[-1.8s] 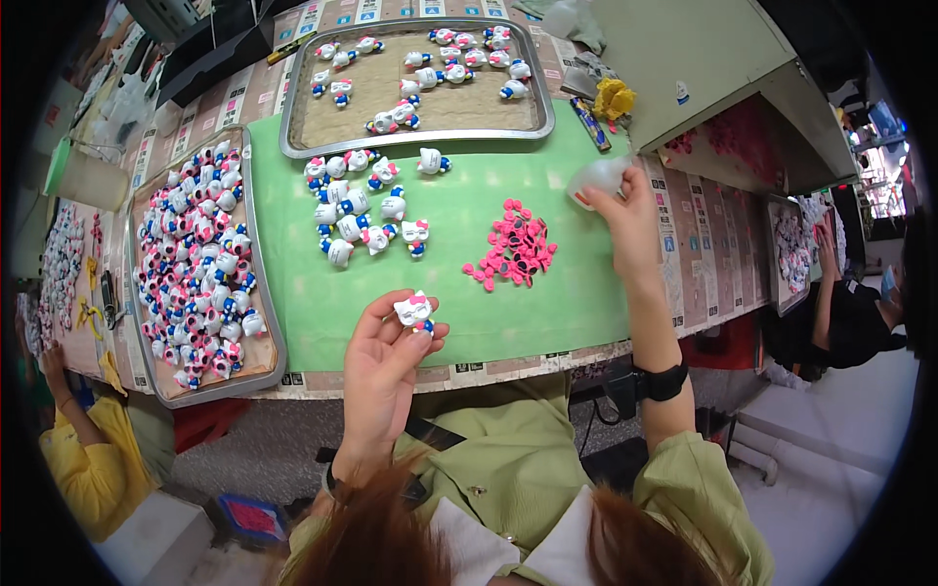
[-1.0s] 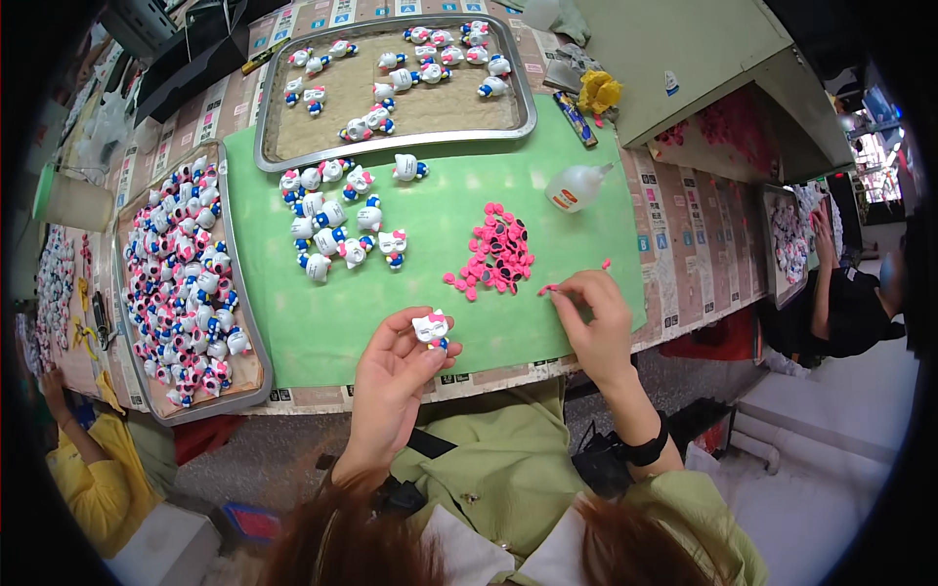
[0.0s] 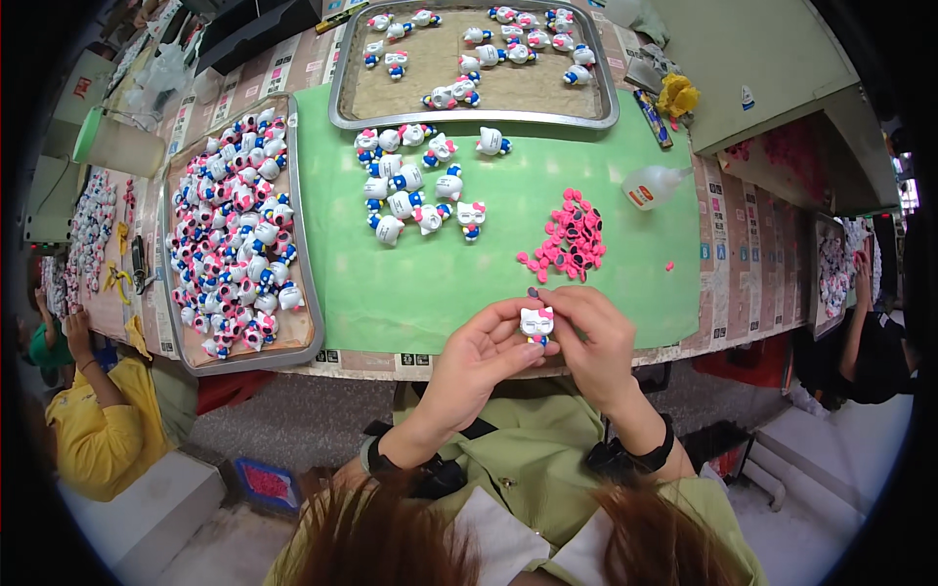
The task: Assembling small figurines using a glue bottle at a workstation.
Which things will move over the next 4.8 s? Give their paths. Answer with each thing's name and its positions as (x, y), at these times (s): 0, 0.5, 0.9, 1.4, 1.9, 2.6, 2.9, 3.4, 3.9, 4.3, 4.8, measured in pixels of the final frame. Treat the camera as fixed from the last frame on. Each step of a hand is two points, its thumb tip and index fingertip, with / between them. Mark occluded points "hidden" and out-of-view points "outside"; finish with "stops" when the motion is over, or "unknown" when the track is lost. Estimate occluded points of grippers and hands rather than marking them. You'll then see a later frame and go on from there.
translucent plastic glue bottle: (651, 186) (651, 186) (651, 186) (651, 186) (651, 186) (651, 186) (651, 186) (677, 207) (645, 352) (632, 370) (634, 372)
white cat figurine: (536, 324) (532, 320) (536, 334) (545, 354) (530, 334) (512, 327) hidden hidden hidden hidden hidden
white cat figurine: (387, 229) (387, 229) (387, 229) (387, 229) (387, 229) (387, 229) (387, 229) (427, 269) (515, 311) stops
tiny pink sunglasses: (533, 294) (536, 320) hidden hidden hidden hidden hidden hidden hidden hidden hidden
left hand: (535, 347)/(539, 305) (531, 345)/(530, 301) (530, 355)/(534, 315) (538, 373)/(539, 341) (520, 346)/(534, 308) (496, 324)/(503, 299) (316, 251)/(301, 225) (418, 260)/(428, 235) (522, 334)/(516, 281) (528, 339)/(522, 293) (525, 339)/(518, 291)
right hand: (557, 308)/(551, 292) (559, 342)/(549, 320) (552, 349)/(550, 322) (557, 361)/(556, 338) (538, 357)/(547, 320) (544, 350)/(553, 307) (674, 255)/(714, 221) (672, 219)/(672, 192) (619, 381)/(664, 325) (593, 400)/(652, 348) (595, 401)/(651, 349)

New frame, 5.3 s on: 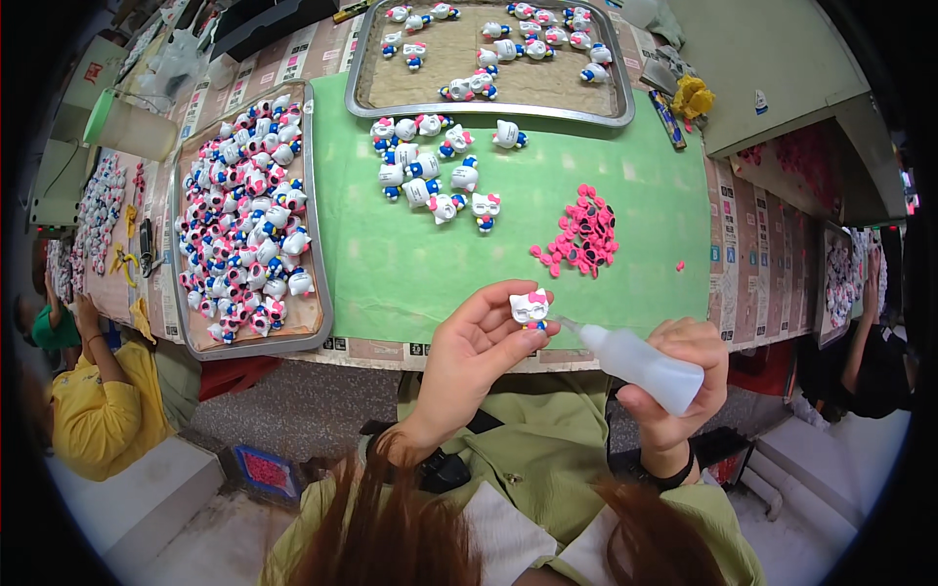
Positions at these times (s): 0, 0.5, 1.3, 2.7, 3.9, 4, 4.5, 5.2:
translucent plastic glue bottle: (645, 366) (719, 283) (685, 190) (675, 186) stops
white cat figurine: (529, 308) (517, 305) (510, 315) (515, 308) (545, 345) (546, 344) (531, 323) hidden
left hand: (534, 335)/(532, 287) (523, 331)/(519, 282) (520, 338)/(516, 289) (519, 327)/(516, 289) (541, 360)/(547, 329) (541, 362)/(547, 330) (522, 329)/(536, 296) (340, 222)/(312, 189)
right hand: (606, 394)/(667, 349) (715, 302)/(715, 265) (684, 191)/(695, 170) (590, 288)/(581, 274) (563, 351)/(560, 329) (563, 351)/(560, 330) (546, 347)/(552, 307) (681, 206)/(723, 176)

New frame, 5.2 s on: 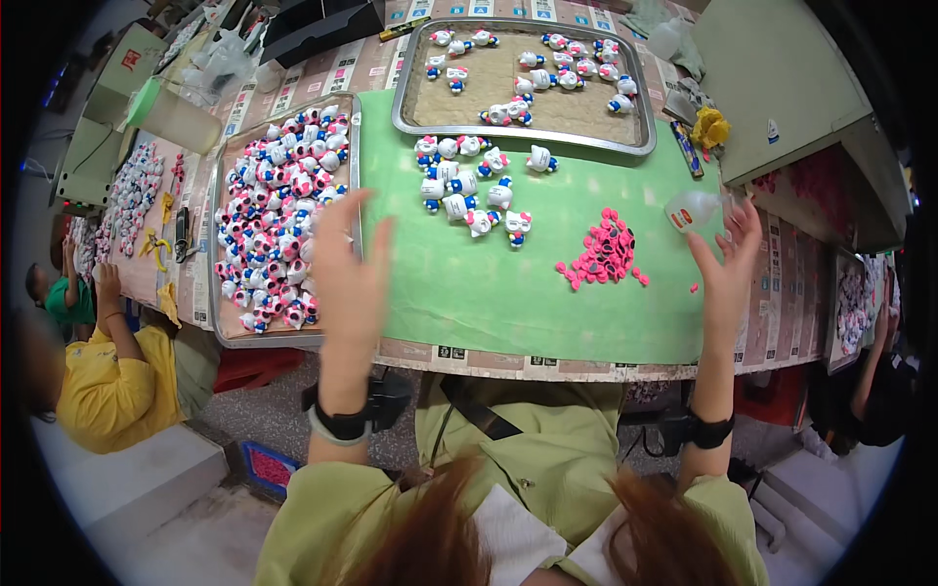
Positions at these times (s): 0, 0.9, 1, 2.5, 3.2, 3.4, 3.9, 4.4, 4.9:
translucent plastic glue bottle: (692, 211) (662, 348) (663, 352) (656, 363) (693, 221) stops
white cat figurine: (481, 221) (545, 305) (546, 305) (549, 314) (541, 305) (547, 304) (588, 330) (576, 326) (579, 326)
tiny pink sunglasses: (640, 277) (640, 277) (640, 277) (640, 277) (640, 277) (640, 277) (587, 298) (579, 329) (584, 334)
left hand: (386, 226)/(363, 193) (555, 330)/(548, 285) (555, 331)/(548, 285) (553, 339)/(551, 293) (542, 329)/(536, 286) (548, 329)/(544, 289) (585, 357)/(592, 314) (576, 349)/(579, 310) (572, 345)/(583, 308)
right hand: (698, 232)/(738, 204) (624, 382)/(679, 332) (622, 386)/(679, 335) (615, 390)/(670, 351) (693, 229)/(716, 214) (660, 279)/(671, 266) (605, 313)/(602, 297) (601, 350)/(594, 331) (594, 358)/(596, 328)

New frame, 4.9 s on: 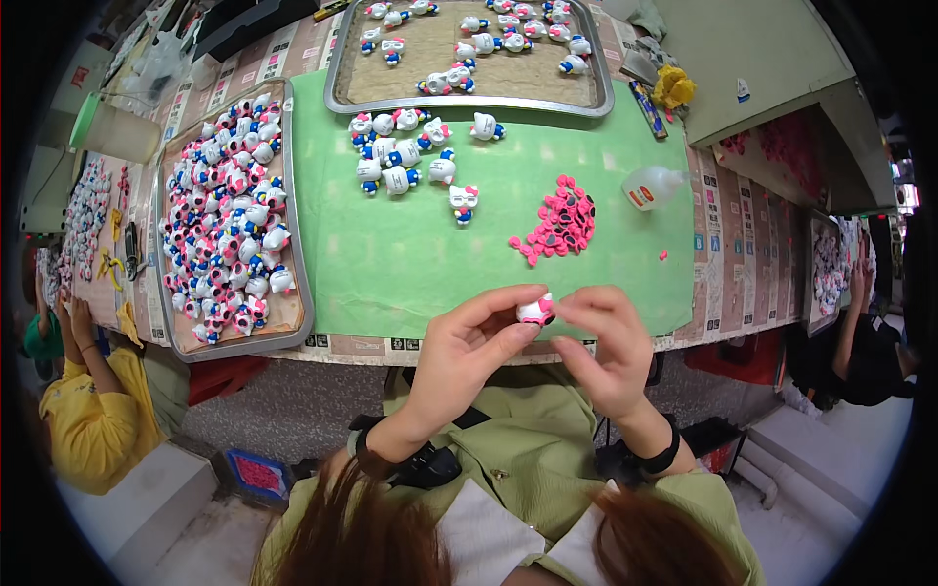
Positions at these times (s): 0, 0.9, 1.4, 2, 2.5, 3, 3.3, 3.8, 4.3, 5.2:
translucent plastic glue bottle: (651, 186) (651, 186) (651, 186) (651, 186) (683, 219) (639, 347) (624, 352) (625, 356) (635, 349) (652, 171)
white cat figurine: (535, 311) (542, 333) (521, 323) hidden hidden hidden hidden hidden hidden hidden
white cat figurine: (463, 201) (463, 201) (463, 201) (463, 201) (482, 239) (514, 289) (517, 293) (516, 294) (518, 294) (465, 279)
left hand: (531, 330)/(540, 287) (531, 348)/(541, 309) (510, 328)/(529, 299) (367, 210)/(354, 182) (488, 253)/(478, 224) (521, 313)/(514, 265) (524, 320)/(520, 270) (525, 322)/(518, 272) (524, 321)/(517, 273) (478, 298)/(467, 255)
right hand: (557, 341)/(555, 309) (547, 352)/(554, 316) (532, 345)/(538, 317) (686, 207)/(729, 178) (670, 228)/(673, 185) (591, 374)/(655, 322) (577, 377)/(639, 330) (580, 379)/(639, 334) (588, 370)/(650, 331) (641, 217)/(659, 199)

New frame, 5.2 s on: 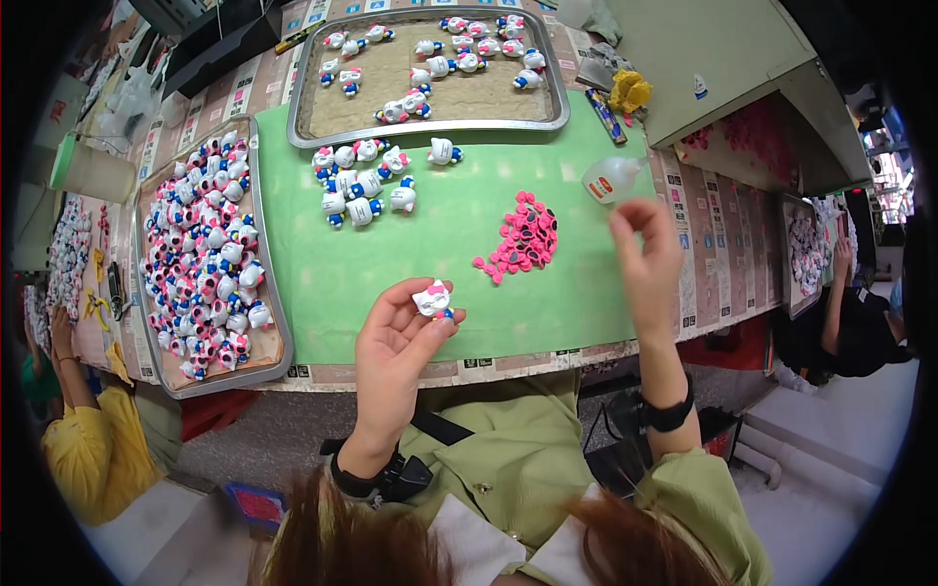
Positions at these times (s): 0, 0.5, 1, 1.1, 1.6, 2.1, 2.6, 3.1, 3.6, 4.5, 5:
translucent plastic glue bottle: (613, 177) (613, 177) (613, 177) (613, 177) (613, 177) (613, 177) (613, 177) (613, 177) (613, 177) (605, 247) (587, 309)
white cat figurine: (434, 302) (450, 306) (493, 322) (505, 326) (493, 324) (506, 343) (508, 350) (491, 329) (277, 276) hidden hidden
white cat figurine: (362, 211) (362, 211) (362, 211) (362, 211) (362, 211) (362, 211) (362, 211) (362, 211) (362, 211) (358, 218) (466, 299)
tiny pink sunglasses: hidden (535, 286) (530, 282) (514, 297) (498, 322) hidden hidden hidden hidden hidden hidden
left hand: (447, 319)/(434, 279) (458, 327)/(447, 287) (495, 342)/(495, 301) (504, 345)/(505, 304) (501, 345)/(499, 299) (505, 361)/(508, 323) (504, 363)/(509, 329) (477, 325)/(501, 301) (301, 279)/(282, 266) (387, 243)/(380, 218) (459, 313)/(466, 276)
right hand: (605, 225)/(622, 206) (554, 279)/(543, 265) (540, 289)/(539, 277) (531, 300)/(530, 289) (525, 338)/(515, 325) (523, 352)/(519, 327) (519, 360)/(522, 334) (506, 347)/(509, 319) (571, 304)/(612, 253) (607, 262)/(607, 229) (584, 335)/(597, 283)

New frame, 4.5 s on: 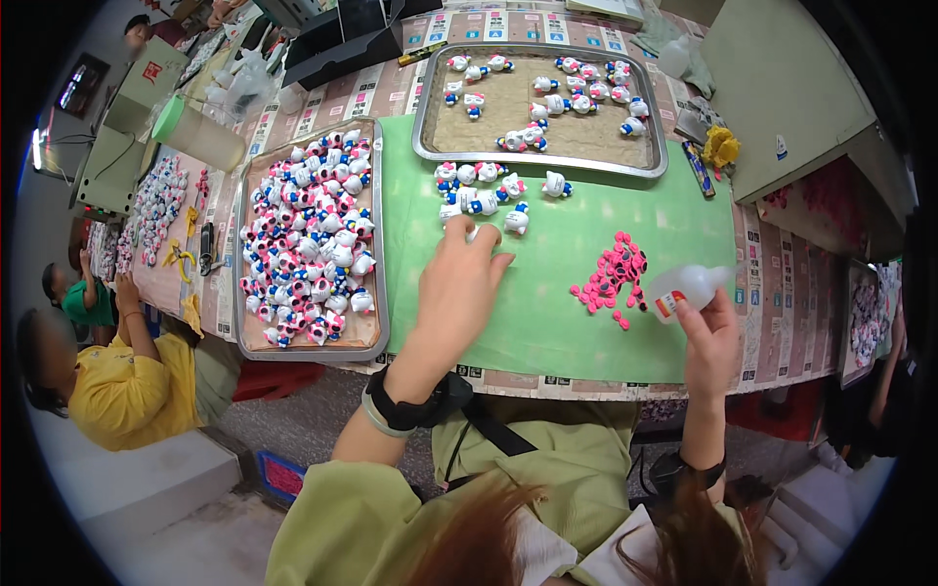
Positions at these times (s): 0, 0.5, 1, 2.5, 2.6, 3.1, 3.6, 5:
translucent plastic glue bottle: (684, 290) (663, 341) (660, 387) (672, 382) (721, 337) (696, 246) stops
white cat figurine: (472, 231) (561, 317) (573, 329) (566, 332) (564, 328) (543, 320) (585, 341) (593, 358)
left hand: (493, 258)/(491, 235) (552, 330)/(562, 299) (574, 352)/(573, 314) (567, 352)/(566, 312) (564, 348)/(562, 308) (545, 338)/(541, 303) (584, 358)/(587, 323) (583, 372)/(592, 345)
right hand: (684, 305)/(688, 274) (656, 366)/(674, 322) (621, 414)/(676, 373) (655, 392)/(700, 355) (707, 345)/(729, 319) (679, 292)/(696, 279) (624, 347)/(624, 332) (595, 366)/(609, 354)

